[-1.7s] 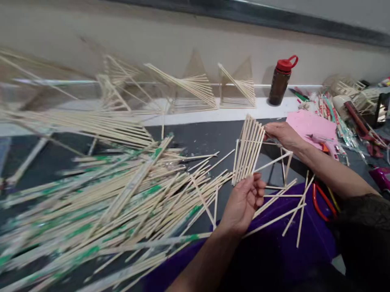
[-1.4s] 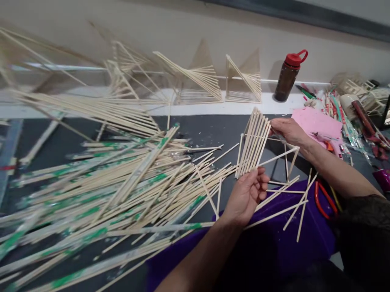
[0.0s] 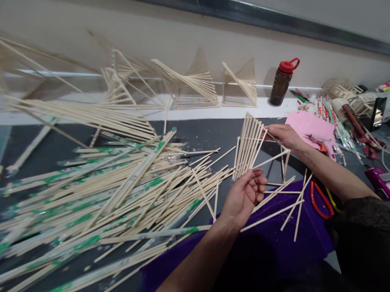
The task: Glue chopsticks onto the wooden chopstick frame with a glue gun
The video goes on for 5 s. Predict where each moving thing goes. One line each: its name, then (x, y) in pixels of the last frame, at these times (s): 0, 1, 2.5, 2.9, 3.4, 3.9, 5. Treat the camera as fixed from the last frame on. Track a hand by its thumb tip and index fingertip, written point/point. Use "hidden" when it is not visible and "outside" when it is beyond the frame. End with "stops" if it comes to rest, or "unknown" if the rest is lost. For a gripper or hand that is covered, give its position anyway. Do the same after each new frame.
left hand: (253, 168)/(261, 173) (265, 182)/(268, 195) (262, 147)/(256, 147) (263, 147)/(256, 147) (264, 147)/(256, 148) (265, 148)/(257, 148) (260, 158)/(256, 157)

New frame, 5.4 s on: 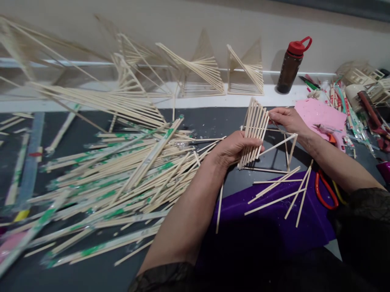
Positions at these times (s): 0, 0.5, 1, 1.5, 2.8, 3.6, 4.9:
pink glue gun: (333, 134) (333, 134) (333, 134) (333, 134) (358, 115) (305, 110) (303, 111)
right hand: (267, 114)/(266, 119) (266, 115)/(266, 118) (268, 112)/(265, 119) (272, 114)/(270, 118) (348, 125)/(345, 126) (302, 122)/(300, 125) (297, 125)/(299, 124)

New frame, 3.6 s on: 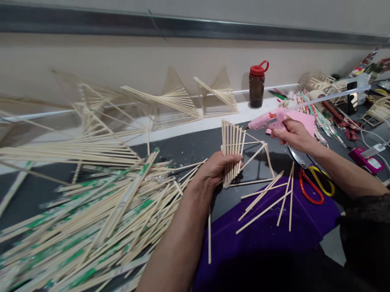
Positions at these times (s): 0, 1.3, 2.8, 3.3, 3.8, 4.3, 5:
pink glue gun: (271, 121) (270, 122) (303, 127) (300, 134) stops
right hand: (271, 131)/(272, 133) (269, 134)/(272, 133) (300, 126)/(304, 134) (300, 130)/(307, 133) (249, 129)/(246, 131) (243, 131)/(242, 132) (242, 131)/(239, 132)

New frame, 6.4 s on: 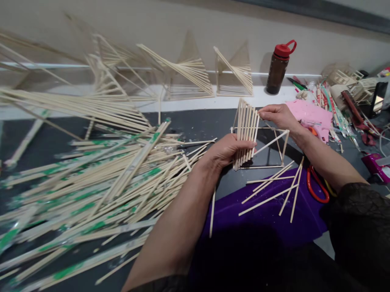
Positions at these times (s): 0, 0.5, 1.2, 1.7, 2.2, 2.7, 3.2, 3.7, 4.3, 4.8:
pink glue gun: (313, 127) (313, 127) (313, 127) (313, 127) (314, 128) (328, 118) (328, 139) (292, 153) (289, 154) (287, 155)
left hand: (259, 146)/(254, 148) (259, 146)/(254, 147) (260, 141)/(255, 140) (259, 140)/(255, 139) (258, 140)/(255, 138) (259, 140)/(255, 138) (260, 139)/(255, 139) (259, 138)/(258, 139) stops
right hand: (258, 115)/(257, 116) (266, 105)/(263, 108) (283, 149)/(278, 148) (284, 149)/(279, 148) (318, 134)/(321, 136) (331, 122)/(331, 125) (319, 154)/(312, 149) (291, 171)/(292, 172) (290, 170)/(294, 175) (289, 171)/(296, 176)

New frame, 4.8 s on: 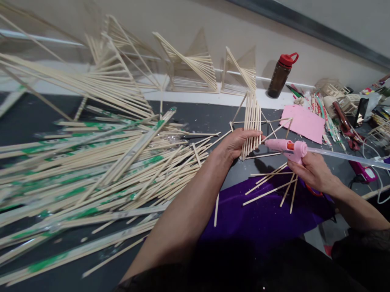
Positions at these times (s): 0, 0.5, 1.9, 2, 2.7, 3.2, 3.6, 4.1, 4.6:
pink glue gun: (290, 148) (292, 147) (324, 131) (321, 132) (314, 134) stops
left hand: (263, 135)/(262, 136) (263, 135)/(262, 136) (260, 136)/(259, 135) (260, 136)/(259, 135) (263, 135)/(259, 136) (266, 136)/(260, 137) (265, 137)/(259, 139) (263, 138)/(257, 137) (259, 137)/(254, 138)
right hand: (290, 164)/(296, 169) (291, 162)/(298, 169) (322, 131)/(322, 137) (316, 131)/(317, 137) (285, 153)/(283, 155) (257, 144)/(261, 145) (256, 145)/(257, 148) (266, 161)/(268, 164) unknown

